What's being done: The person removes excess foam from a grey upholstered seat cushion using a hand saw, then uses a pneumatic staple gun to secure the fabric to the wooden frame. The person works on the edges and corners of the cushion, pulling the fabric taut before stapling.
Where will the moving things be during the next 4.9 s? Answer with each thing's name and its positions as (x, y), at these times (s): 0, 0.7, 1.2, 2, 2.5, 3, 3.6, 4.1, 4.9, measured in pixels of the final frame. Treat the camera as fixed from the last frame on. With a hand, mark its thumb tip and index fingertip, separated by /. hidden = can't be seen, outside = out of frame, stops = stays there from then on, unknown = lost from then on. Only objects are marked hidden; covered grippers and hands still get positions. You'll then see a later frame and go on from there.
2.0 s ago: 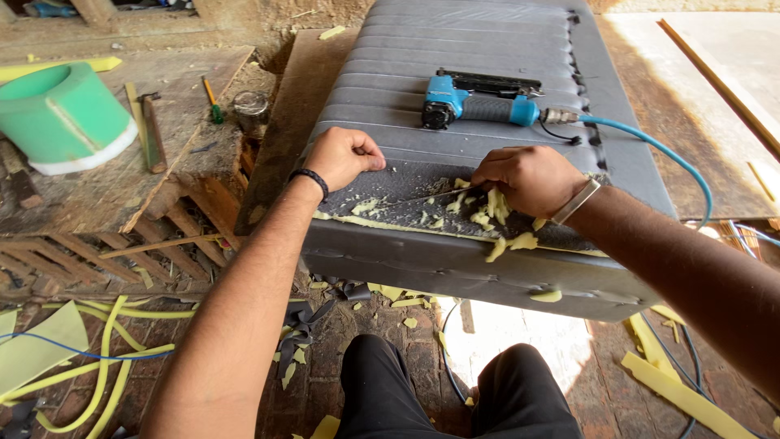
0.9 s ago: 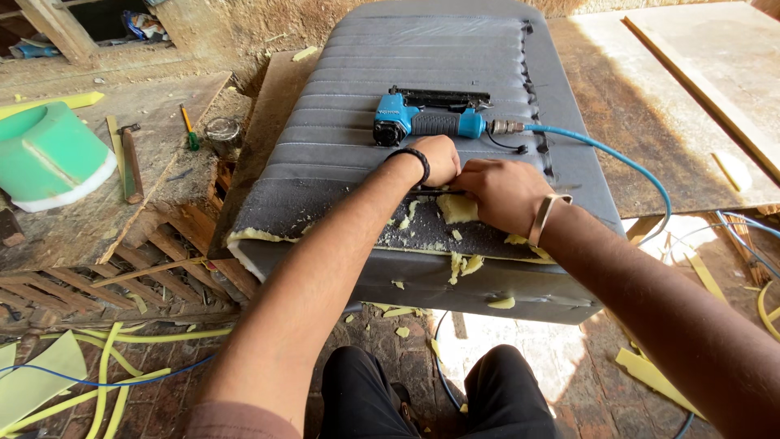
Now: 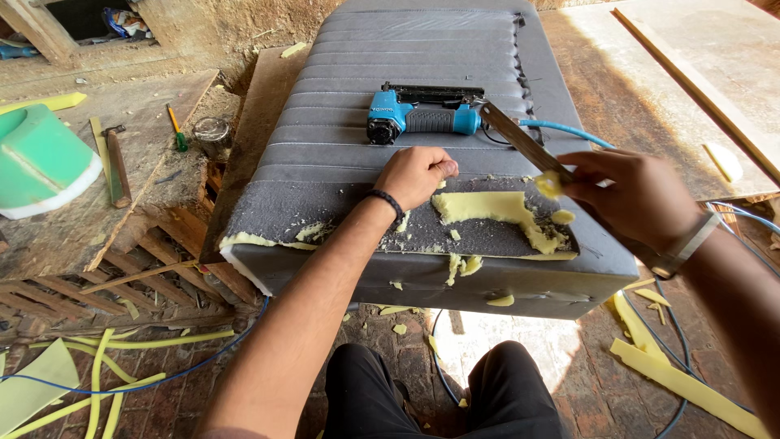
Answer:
long metal saw blade: (555, 168) (494, 156) stops
ragged yellow foam strip: (487, 206) (494, 214) (461, 216) (438, 206) (468, 196) (491, 188) (500, 169) (534, 164) (549, 172)
left hand: (456, 163)/(455, 168) (470, 216)/(463, 198) (445, 180)/(439, 178) stops
right hand: (571, 188)/(560, 166) (538, 254)/(535, 241) (465, 223)/(468, 209) (452, 204)/(458, 194) (468, 195)/(476, 182) (499, 182)/(509, 177) (487, 180)/(507, 178) (516, 160)/(524, 167) (535, 181)/(544, 184)

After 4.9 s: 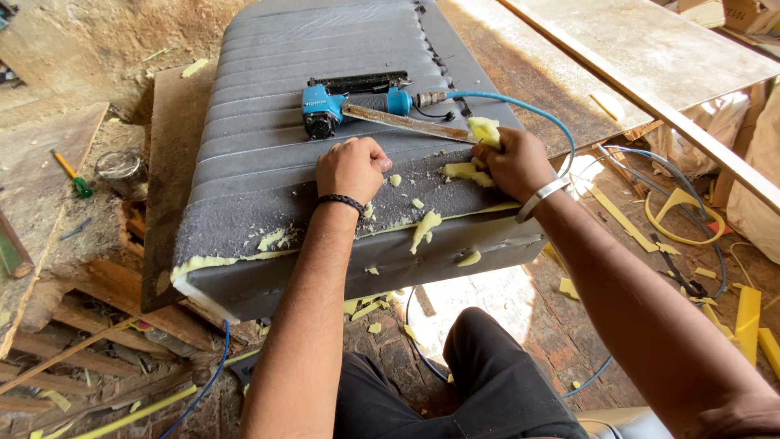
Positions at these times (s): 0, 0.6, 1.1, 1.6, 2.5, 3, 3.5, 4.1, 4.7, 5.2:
ragged yellow foam strip: (484, 132) (458, 139) (472, 163) (530, 115) (488, 168) (511, 149) (531, 231) stops
left hand: (389, 162)/(380, 163) (388, 163)/(381, 166) (388, 163)/(380, 166) (386, 162)/(379, 165) (386, 163)/(377, 166) (384, 164)/(376, 166) (376, 140)/(378, 135) (441, 341)/(433, 316) (365, 207)/(364, 208) (385, 219)/(366, 193)
right hand: (471, 148)/(479, 149) (465, 147)/(472, 142) (477, 175)/(469, 155) (497, 125)/(501, 126) (482, 196)/(484, 177) (497, 152)/(496, 153) (588, 160)/(578, 165) (548, 250)/(552, 243) (462, 187)/(463, 172) (459, 194)/(459, 187)

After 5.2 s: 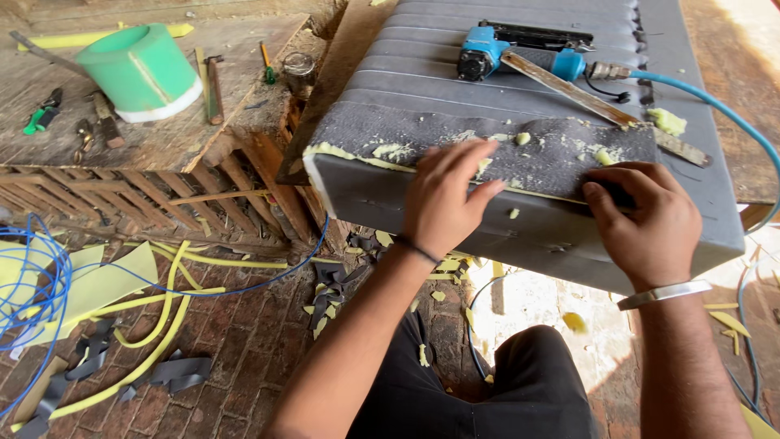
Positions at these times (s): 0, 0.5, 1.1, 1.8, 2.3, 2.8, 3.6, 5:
long metal saw blade: (603, 110) (603, 110) (603, 110) (603, 110) (593, 109) (773, 74) (672, 45) (776, 116)
blue pneumatic staple gun: (522, 55) (522, 55) (522, 55) (522, 55) (522, 55) (522, 55) (660, 70) (767, 187)
left hand: (497, 180)/(490, 147) (441, 181)/(430, 146) (426, 294)/(445, 279) (418, 306)/(422, 296) (431, 318)/(435, 311) (432, 308)/(437, 305) (418, 286)/(425, 282) (321, 203)/(339, 188)
right hand: (590, 186)/(593, 179) (579, 189)/(587, 177) (592, 234)/(589, 207) (635, 213)/(627, 200) (645, 139)/(649, 124) (775, 106)/outside (652, 96)/(690, 88) (718, 193)/(708, 179)

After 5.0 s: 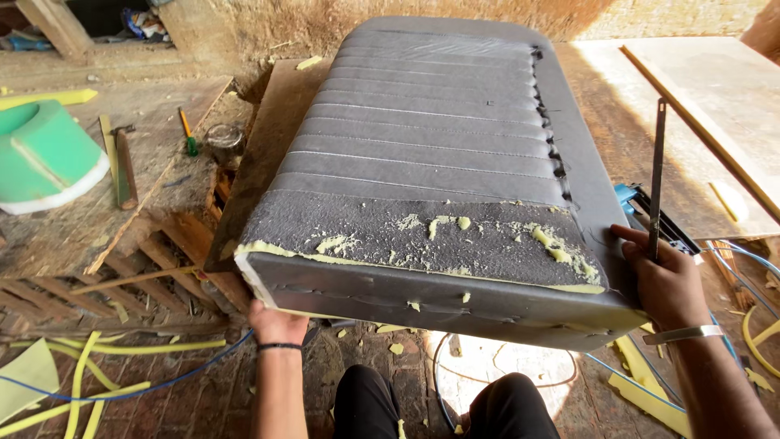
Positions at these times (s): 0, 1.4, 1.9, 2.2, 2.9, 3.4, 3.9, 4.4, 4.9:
grey upholstered seat cushion: (439, 177) (640, 119) (622, 132) stops
long metal saw blade: (658, 180) (737, 95) (587, 45) outside (588, 24) (550, 47) (500, 158) (465, 245) (511, 180)
wide yellow foam piece: hidden (496, 48) (468, 42) (472, 18) (485, 15) (473, 8) (476, 14) (476, 14) outside
left hand: (260, 284)/(279, 264) outside outside outside outside outside (439, 154)/(418, 117) (420, 217)/(401, 190) (424, 121)/(398, 81)
right hand: (628, 244)/(617, 230) (673, 201)/(640, 190) (555, 170)/(536, 159) (554, 123)/(531, 114) (536, 148)/(542, 105) (501, 150)/(523, 116) (469, 233)/(473, 230) (448, 282)/(456, 273) (481, 253)/(486, 221)

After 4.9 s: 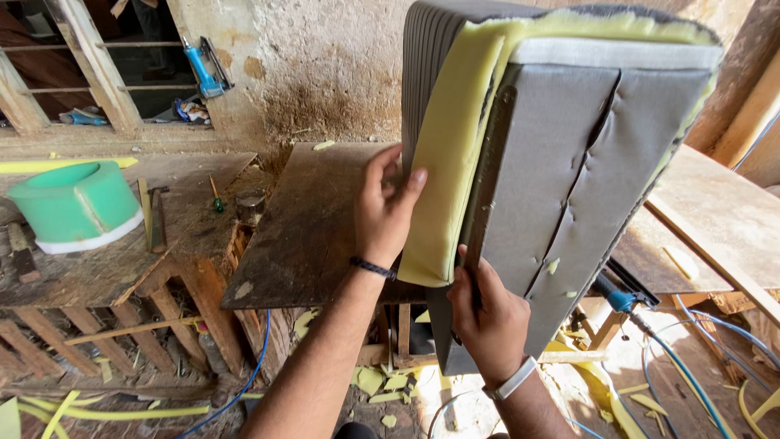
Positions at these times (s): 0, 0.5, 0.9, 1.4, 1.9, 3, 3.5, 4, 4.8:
long metal saw blade: (480, 213) (467, 229) (455, 273) (443, 317) (486, 278) outside outside outside outside
wide yellow foam piece: (461, 98) (464, 94) (455, 115) (455, 115) (455, 115) (454, 116) (470, 119) (464, 110) (449, 128)
left hand: (418, 175)/(400, 150) (437, 184)/(416, 158) (427, 222)/(408, 199) (420, 238)/(412, 223) (420, 187)/(409, 165) (481, 53)/(483, 45) (447, 70)/(456, 59) (456, 96)/(448, 78) (433, 82)/(440, 96)
right hand: (462, 273)/(465, 247) (448, 283)/(451, 261) (442, 319)/(449, 299) (430, 367)/(436, 343) (487, 335)/(486, 314) (497, 32)/(493, 25) (495, 40)/(477, 34) (492, 36)/(475, 22) (492, 36)/(478, 25)

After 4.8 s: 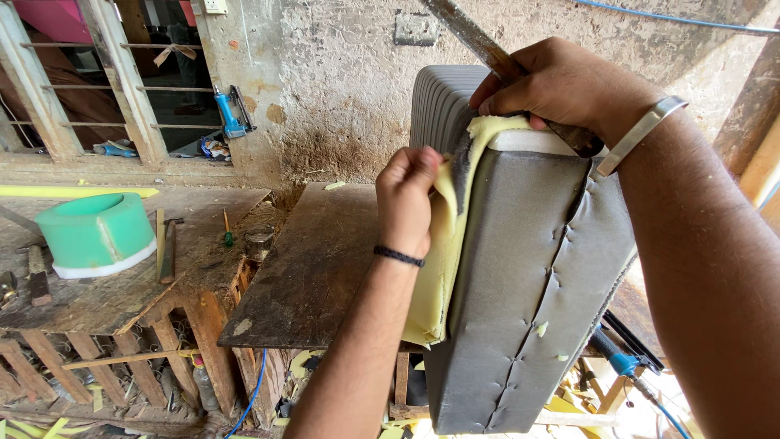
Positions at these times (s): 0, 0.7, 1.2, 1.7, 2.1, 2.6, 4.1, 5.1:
long metal saw blade: (502, 63) (510, 64) (496, 115) (483, 164) (472, 202) (474, 200) (441, 201) (453, 260)
wide yellow foam piece: (446, 195) (439, 206) (412, 250) (368, 330) (385, 399) hidden hidden hidden
left hand: (436, 147)/(442, 160) (427, 194)/(427, 192) (399, 267)/(397, 266) (373, 354)/(366, 329) (427, 249)/(417, 219) (413, 252)/(413, 258) (401, 293)/(392, 280) (427, 255)/(419, 245)

